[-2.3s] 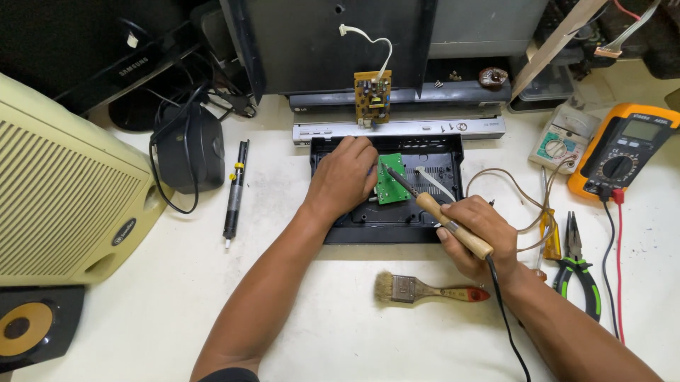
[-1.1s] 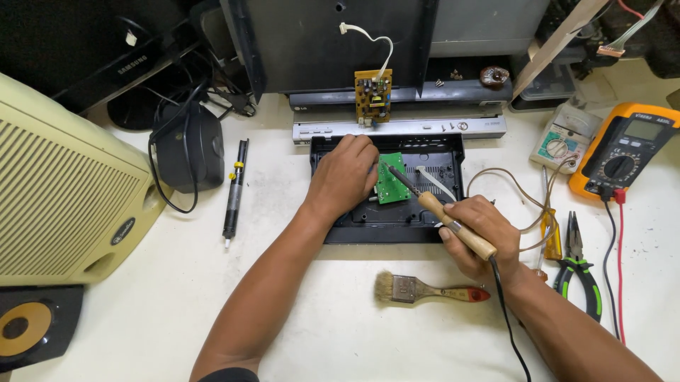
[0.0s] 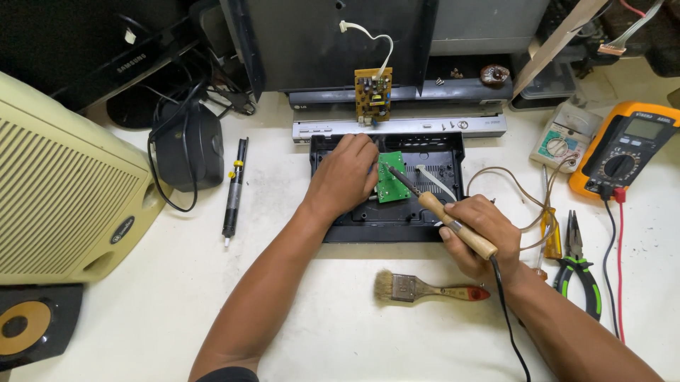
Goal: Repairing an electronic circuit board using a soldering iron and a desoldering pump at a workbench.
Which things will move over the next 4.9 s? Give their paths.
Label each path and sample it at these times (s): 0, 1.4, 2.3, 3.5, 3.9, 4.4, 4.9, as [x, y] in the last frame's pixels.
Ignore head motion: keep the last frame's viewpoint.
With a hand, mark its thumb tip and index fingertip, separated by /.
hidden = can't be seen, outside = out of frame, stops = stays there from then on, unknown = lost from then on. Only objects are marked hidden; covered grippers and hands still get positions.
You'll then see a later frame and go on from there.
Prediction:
soldering iron with wooden handle: [438, 207] [436, 208] [449, 193] [437, 221] [450, 214] [465, 206] [456, 202]
small yellow and blue solder wire spool: hidden hidden hidden [396, 256] [387, 256] [371, 236] [353, 179]
left hand: [375, 164]/[372, 164] [376, 163]/[374, 163] [359, 138]/[354, 128] [416, 256]/[412, 241] [416, 252]/[408, 252] [399, 227]/[398, 226] [369, 169]/[367, 167]
right hand: [443, 226]/[446, 210] [441, 227]/[445, 210] [459, 227]/[466, 198] [439, 269]/[433, 257] [444, 277]/[434, 251] [452, 251]/[447, 241] [449, 237]/[467, 201]

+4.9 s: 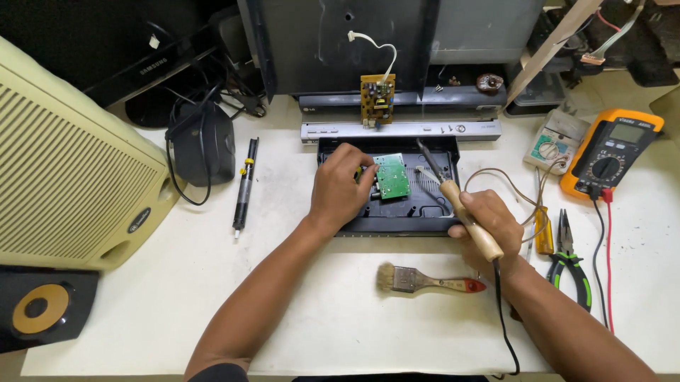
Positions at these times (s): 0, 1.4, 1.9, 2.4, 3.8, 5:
soldering iron with wooden handle: [455, 195] [434, 207] [432, 208] [431, 208] stops
left hand: [374, 166]/[372, 165] [371, 174]/[370, 177] [372, 173]/[370, 178] [373, 173]/[371, 179] [371, 166]/[370, 170] [372, 168]/[370, 172]
right hand: [448, 228]/[465, 194] [438, 224]/[440, 206] [437, 225]/[437, 207] [436, 226]/[437, 208] [434, 222]/[435, 203] [431, 224]/[431, 205]

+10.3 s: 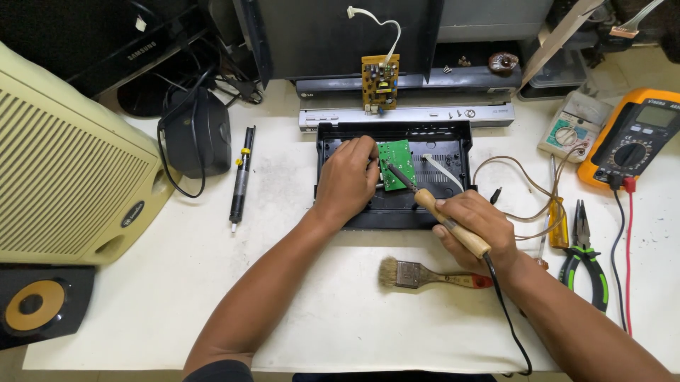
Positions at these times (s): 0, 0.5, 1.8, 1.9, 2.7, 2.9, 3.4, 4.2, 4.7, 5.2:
soldering iron with wooden handle: [432, 204] [458, 190] [436, 200] [436, 200] [437, 200] [439, 200] [459, 207] [449, 208] stops
left hand: [370, 160]/[376, 159] [370, 152]/[373, 150] [369, 162]/[377, 152] [369, 162]/[377, 153] [371, 160]/[379, 153] [373, 159]/[379, 151] [379, 168]/[389, 159] [380, 171]/[387, 160] [376, 165]/[383, 155] [377, 165]/[382, 155]
right hand: [436, 224]/[435, 205] [463, 215]/[470, 193] [442, 219]/[443, 199] [441, 219]/[442, 197] [441, 219]/[442, 199] [444, 220]/[446, 198] [469, 222]/[471, 206] [458, 224]/[459, 207] [452, 220]/[453, 201] [451, 221]/[452, 202]

